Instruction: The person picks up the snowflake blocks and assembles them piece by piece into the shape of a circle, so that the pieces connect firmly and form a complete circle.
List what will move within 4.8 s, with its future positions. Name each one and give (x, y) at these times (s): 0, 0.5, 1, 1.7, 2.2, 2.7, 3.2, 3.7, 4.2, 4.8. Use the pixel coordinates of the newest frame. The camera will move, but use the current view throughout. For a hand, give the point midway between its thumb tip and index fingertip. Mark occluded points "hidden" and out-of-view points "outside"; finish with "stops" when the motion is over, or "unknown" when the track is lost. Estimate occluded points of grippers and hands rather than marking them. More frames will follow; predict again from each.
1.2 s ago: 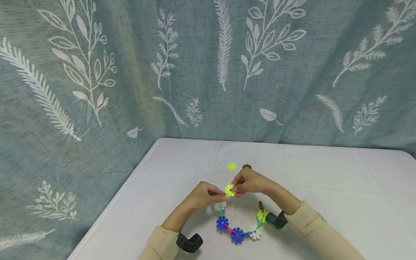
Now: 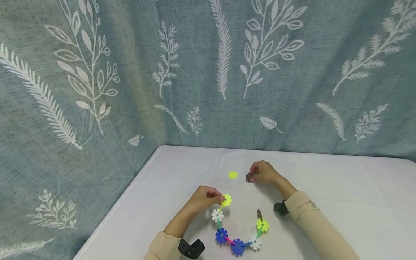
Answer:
multicolored snowflake block chain: (237, 245) (236, 242) (236, 240) (241, 239) (241, 239) (240, 240) (240, 240) (241, 238) (241, 240) (245, 239)
brown snowflake block: (249, 178) (237, 190) (232, 192) (231, 193) (232, 191) (228, 193) (229, 192) (231, 190) stops
neon yellow snowflake block: (233, 175) (233, 175) (233, 175) (233, 175) (232, 175) (232, 174) (237, 177) (242, 188) stops
left hand: (215, 196) (216, 194) (214, 192) (219, 190) (222, 192) (218, 194) (219, 193) (221, 190) (221, 191) (224, 191)
right hand: (241, 175) (230, 187) (226, 189) (225, 191) (220, 181) (223, 173) (230, 174) (234, 182) (229, 184) (230, 182)

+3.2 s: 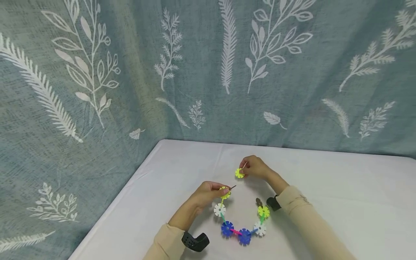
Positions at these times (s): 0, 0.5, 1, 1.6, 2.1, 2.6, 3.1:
multicolored snowflake block chain: (242, 235) (243, 233) (243, 235) (247, 235) (257, 238) (257, 236) (257, 228)
neon yellow snowflake block: (225, 193) (226, 191) (227, 193) (230, 193) (231, 203) stops
neon yellow snowflake block: (239, 173) (244, 184) (242, 185) (243, 184) (241, 190) (238, 187) (238, 188)
right hand: (232, 170) (237, 179) (232, 180) (233, 178) (232, 180) (253, 200) (238, 188)

